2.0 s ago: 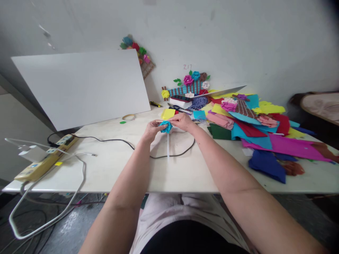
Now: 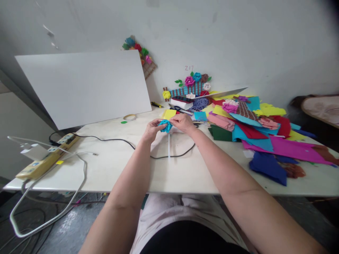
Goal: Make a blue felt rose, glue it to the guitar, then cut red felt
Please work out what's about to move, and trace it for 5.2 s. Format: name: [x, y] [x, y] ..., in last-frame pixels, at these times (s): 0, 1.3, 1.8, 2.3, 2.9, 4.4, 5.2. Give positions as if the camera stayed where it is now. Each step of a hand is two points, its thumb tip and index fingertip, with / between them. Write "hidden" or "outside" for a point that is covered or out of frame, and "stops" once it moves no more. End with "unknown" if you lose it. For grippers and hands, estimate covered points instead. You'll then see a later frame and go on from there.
thin wooden stick: [168, 120] [211, 128] [212, 135] stops
white hot glue gun: [170, 133] [170, 133] [172, 130] [177, 123] [182, 114] stops
right hand: [170, 121]/[169, 123] [193, 120]/[193, 121] [184, 124]/[184, 122] unknown

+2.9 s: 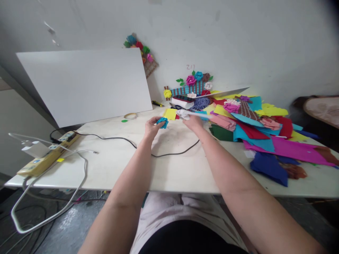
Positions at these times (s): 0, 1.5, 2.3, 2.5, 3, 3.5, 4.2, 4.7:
blue felt rose: [163, 123] [162, 124] [162, 123] [162, 123] [162, 123] [162, 123] [154, 119] [155, 119]
white hot glue gun: [183, 114] [183, 113] [183, 113] [183, 112] [183, 113] [184, 111] [178, 119] [170, 129]
left hand: [166, 122]/[163, 119] [165, 123]/[163, 120] [165, 123]/[163, 120] [165, 123]/[162, 120] [165, 123]/[163, 120] [164, 123]/[162, 120] [154, 117]/[152, 117] [155, 117]/[152, 118]
right hand: [184, 121]/[185, 120] [178, 123]/[184, 122] [178, 123]/[182, 121] [178, 122]/[181, 121] [179, 123]/[181, 121] [180, 120]/[185, 120] [179, 125]/[178, 121] [176, 132]/[171, 127]

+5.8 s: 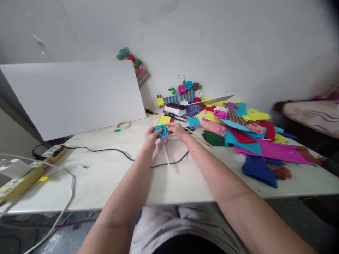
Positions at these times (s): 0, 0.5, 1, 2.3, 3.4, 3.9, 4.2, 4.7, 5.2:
blue felt rose: [162, 131] [174, 125] [174, 125] [180, 119] [176, 127] [175, 128] [174, 127] [163, 124] [159, 123]
blue craft guitar with roses: [234, 117] [234, 117] [237, 115] [228, 95] [178, 105] [178, 106] [178, 106] [179, 106] [176, 105]
left hand: [163, 129]/[160, 128] [175, 122]/[172, 123] [175, 123]/[172, 123] [180, 117]/[177, 117] [175, 125]/[173, 125] [174, 127]/[172, 127] [174, 127]/[172, 125] [161, 122]/[160, 122] [157, 122]/[157, 120]
right hand: [168, 129]/[163, 126] [209, 115]/[205, 117] [224, 118]/[219, 117] [208, 108]/[205, 112] [176, 122]/[177, 123] [176, 122]/[176, 125] [176, 122]/[177, 125] [175, 123]/[174, 127] [173, 122]/[172, 127]

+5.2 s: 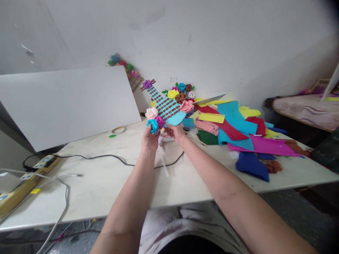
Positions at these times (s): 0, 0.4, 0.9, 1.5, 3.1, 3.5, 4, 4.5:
blue felt rose: [153, 126] [149, 127] [158, 128] [163, 129] [159, 128] [158, 128] [159, 129] [159, 126]
blue craft guitar with roses: [168, 108] [166, 109] [169, 112] [171, 117] [166, 118] [165, 119] [163, 119] [159, 113]
left hand: [150, 125]/[150, 123] [146, 127]/[148, 126] [155, 126]/[158, 126] [161, 127]/[163, 129] [159, 125]/[159, 128] [158, 124]/[157, 126] [159, 125]/[158, 129] [159, 121]/[157, 126]

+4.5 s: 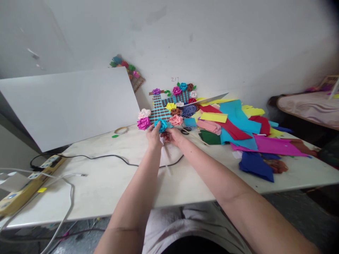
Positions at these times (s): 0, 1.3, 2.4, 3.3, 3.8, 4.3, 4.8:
blue craft guitar with roses: [160, 113] [161, 106] [159, 109] [160, 112] [160, 113] stops
left hand: [161, 121]/[159, 126] [153, 120]/[150, 122] [154, 123]/[143, 126] [158, 125]/[152, 123] stops

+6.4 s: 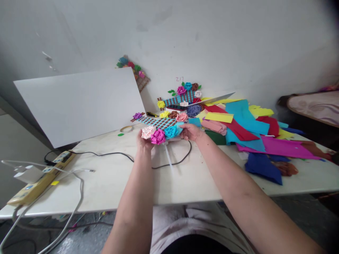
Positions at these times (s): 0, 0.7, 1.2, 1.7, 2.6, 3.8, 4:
blue felt rose: [171, 132] [177, 133] [180, 130] [176, 127] hidden [191, 131] hidden
white hot glue gun: [167, 142] [167, 142] [167, 142] [167, 142] [167, 142] [169, 139] [177, 128]
blue craft guitar with roses: [164, 124] [163, 126] [162, 125] [156, 125] [152, 121] [148, 120] [149, 121]
left hand: [142, 127]/[148, 126] [148, 129]/[151, 128] [149, 128]/[150, 128] [144, 129]/[143, 128] [138, 128]/[137, 127] [134, 129]/[137, 128] [135, 131]/[134, 130]
right hand: [178, 126]/[178, 130] [181, 127]/[181, 130] [182, 121]/[185, 125] [180, 119]/[181, 123] unknown

